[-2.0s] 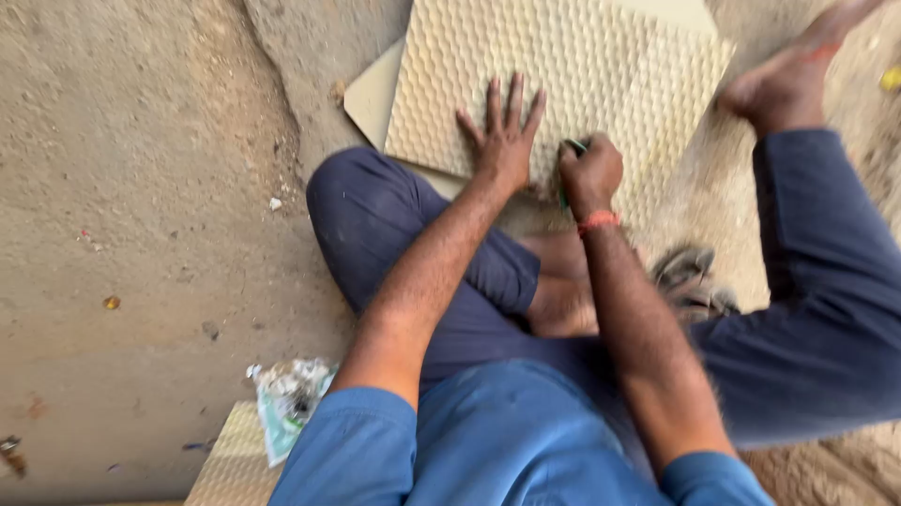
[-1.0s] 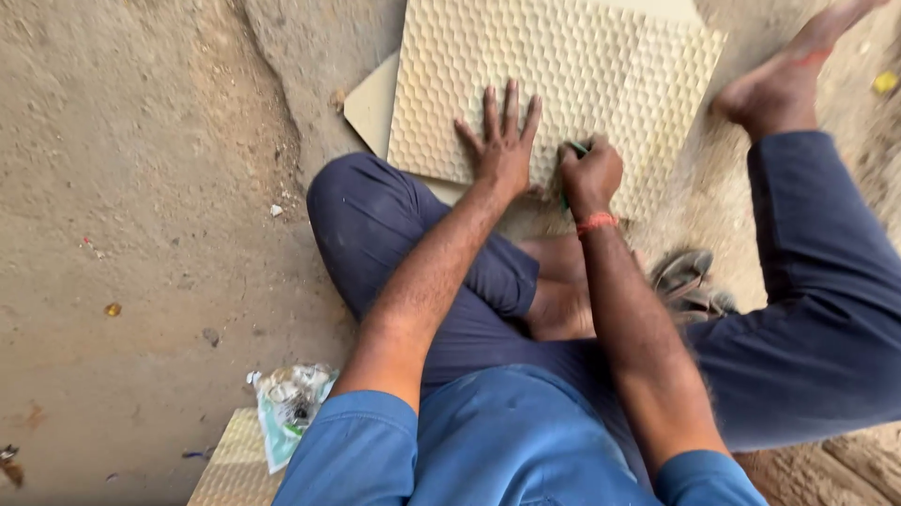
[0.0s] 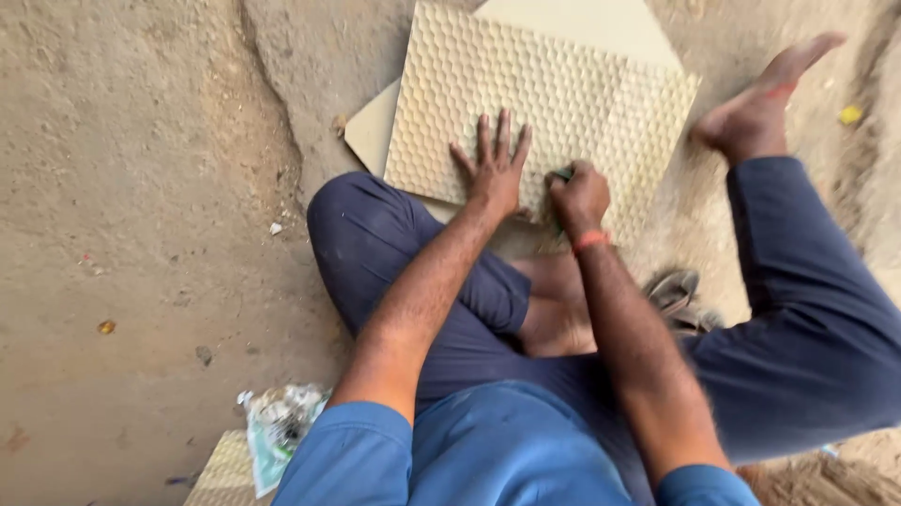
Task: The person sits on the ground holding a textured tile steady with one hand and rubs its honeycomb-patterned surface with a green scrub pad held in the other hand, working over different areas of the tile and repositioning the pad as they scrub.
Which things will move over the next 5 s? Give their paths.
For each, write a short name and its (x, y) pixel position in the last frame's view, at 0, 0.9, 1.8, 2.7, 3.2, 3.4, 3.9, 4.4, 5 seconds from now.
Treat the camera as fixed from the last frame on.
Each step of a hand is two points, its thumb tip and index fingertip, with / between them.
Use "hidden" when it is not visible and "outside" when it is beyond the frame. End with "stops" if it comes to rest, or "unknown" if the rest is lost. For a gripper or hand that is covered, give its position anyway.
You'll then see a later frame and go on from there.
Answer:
green scrub pad: (560, 179) (559, 175) (561, 167) (567, 158) (566, 162) (567, 171) (569, 169) (566, 176) (566, 176)
right hand: (548, 176)/(565, 177) (553, 171)/(565, 177) (563, 162)/(572, 167) (562, 153)/(572, 155) (561, 160)/(574, 158) (564, 168)/(576, 167) (560, 168)/(574, 171) (558, 174)/(570, 177) (556, 178)/(572, 180)

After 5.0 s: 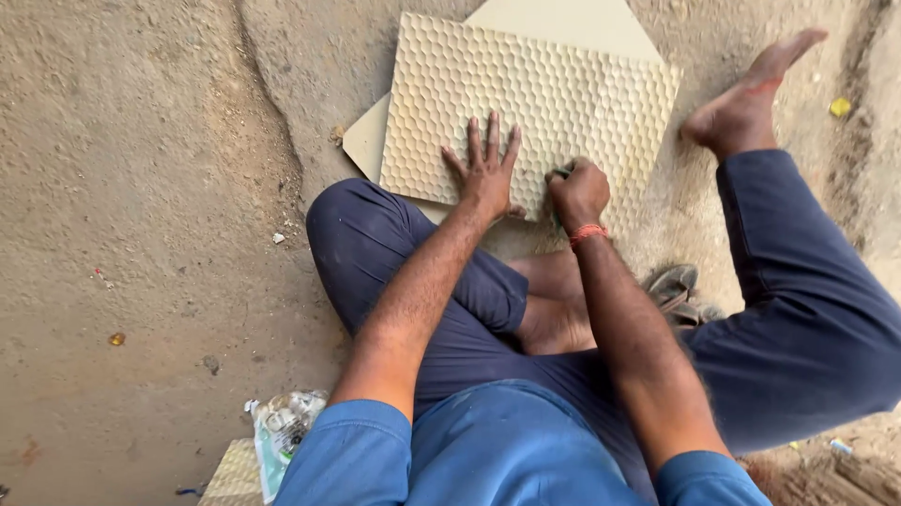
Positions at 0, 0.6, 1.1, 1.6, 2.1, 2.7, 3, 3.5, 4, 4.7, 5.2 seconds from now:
green scrub pad: (560, 176) (565, 169) (565, 165) (562, 178) (563, 178) (576, 215) (577, 216) (570, 221) (569, 216) (580, 218) (571, 230)
right hand: (550, 178)/(566, 179) (561, 165)/(572, 166) (558, 166)/(569, 165) (553, 174)/(563, 173) (552, 176)/(569, 178) (559, 184)/(569, 185) (562, 185)/(578, 187) (555, 188)/(572, 190) (558, 181)/(576, 186) (556, 185)/(572, 186) (550, 198)/(565, 199)

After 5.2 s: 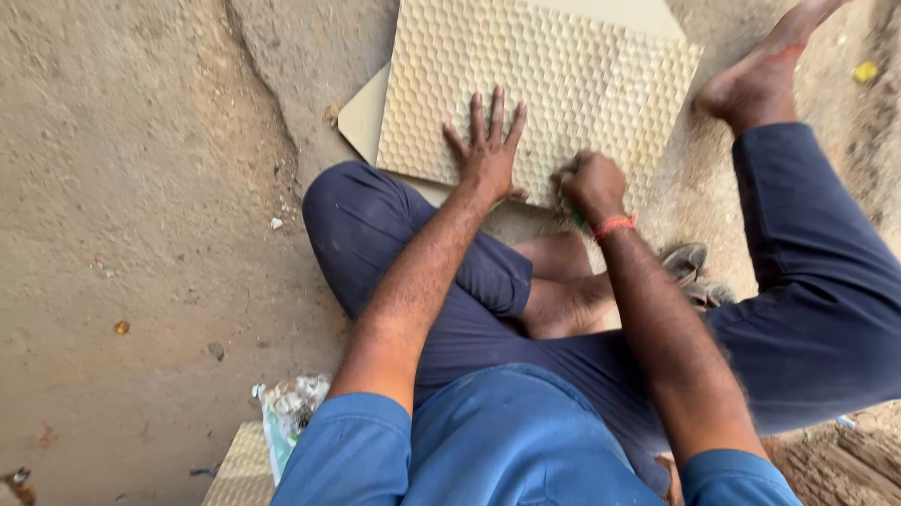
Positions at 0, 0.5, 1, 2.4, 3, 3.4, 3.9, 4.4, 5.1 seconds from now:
green scrub pad: (574, 208) (573, 196) (574, 153) (579, 187) (582, 181) (576, 141) (580, 137) (578, 191) (570, 138)
right hand: (553, 174)/(569, 176) (563, 158)/(577, 162) (565, 150)/(582, 152) (558, 151)/(575, 152) (562, 143)/(574, 148) (563, 141)/(583, 140) (567, 140)/(582, 143) (554, 154)/(568, 150) (556, 140)/(573, 141)

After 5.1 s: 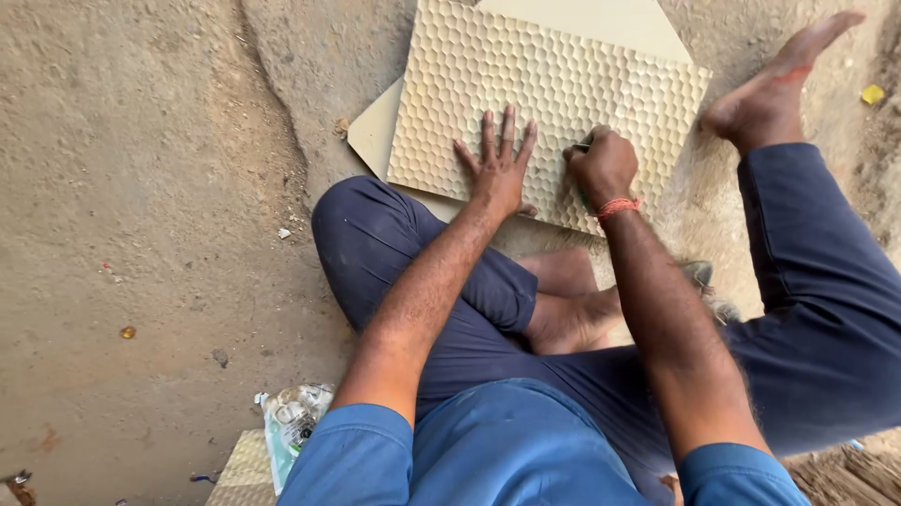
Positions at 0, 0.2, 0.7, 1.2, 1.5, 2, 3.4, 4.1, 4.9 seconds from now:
green scrub pad: (580, 149) (578, 150) (578, 162) (573, 191) (572, 191) (570, 188) (565, 186) (570, 167) (575, 175)
left hand: (535, 215)/(531, 121) (532, 214)/(532, 121) (532, 213)/(531, 122) (532, 210)/(532, 117) (531, 207)/(528, 115) stops
right hand: (566, 151)/(584, 152) (567, 151)/(582, 153) (562, 162)/(580, 163) (568, 153)/(583, 157) (562, 152)/(580, 155) (555, 145)/(570, 150) (562, 143)/(573, 148) (561, 127)/(580, 132) (562, 139)/(581, 141)

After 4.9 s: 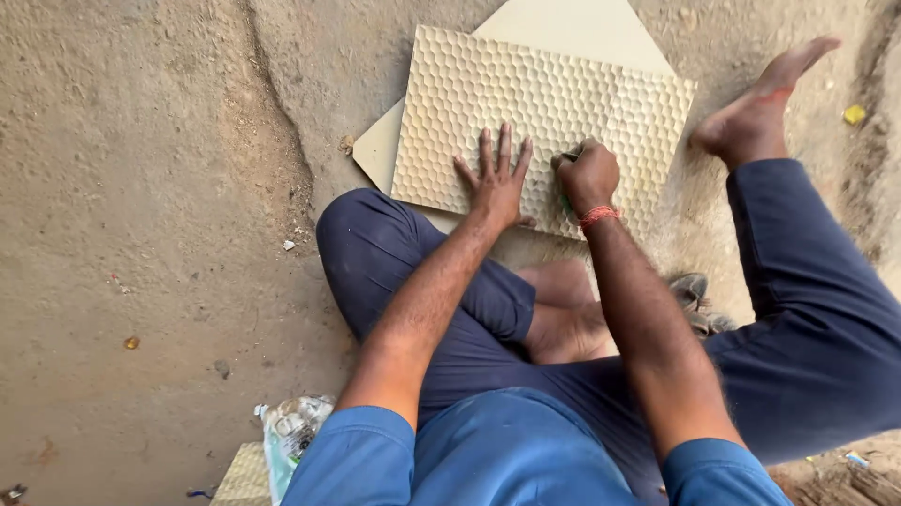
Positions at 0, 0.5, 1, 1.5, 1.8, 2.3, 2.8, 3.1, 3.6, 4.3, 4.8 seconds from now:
left hand: (530, 220)/(527, 137) (527, 222)/(526, 135) (521, 222)/(541, 148) (522, 221)/(536, 154) (516, 218)/(523, 127) stops
right hand: (554, 160)/(572, 162) (557, 177)/(570, 177) (572, 166)/(586, 167) (561, 159)/(575, 162) (556, 160)/(571, 162) (554, 164)/(569, 169) (559, 146)/(574, 152) (562, 143)/(573, 147) (562, 157)/(573, 155) (556, 145)/(572, 146) (545, 162)/(563, 162)

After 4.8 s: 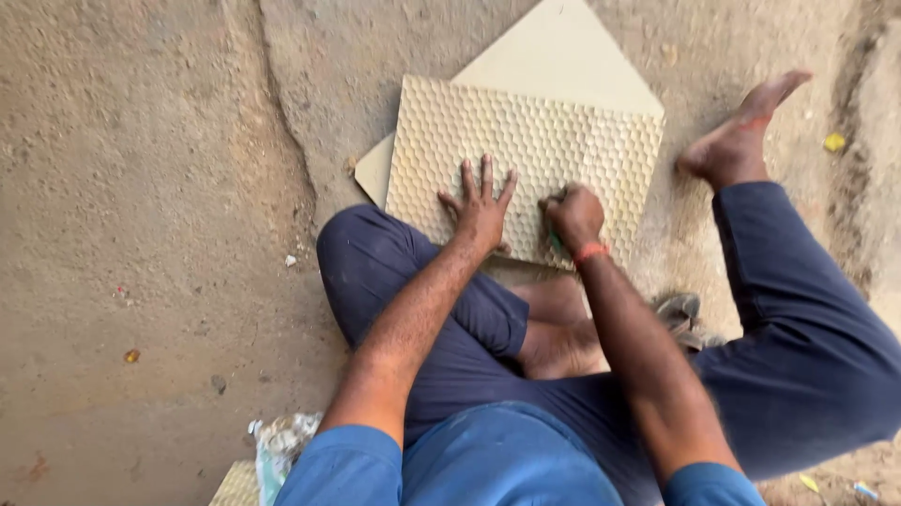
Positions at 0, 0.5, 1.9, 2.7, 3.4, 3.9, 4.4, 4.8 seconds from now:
honeycomb-textured cream tile: (518, 171) (521, 172) (504, 194) (518, 182) stops
green scrub pad: (556, 239) (550, 219) (536, 210) (554, 240) (556, 225) (568, 240) (551, 196) (555, 198)

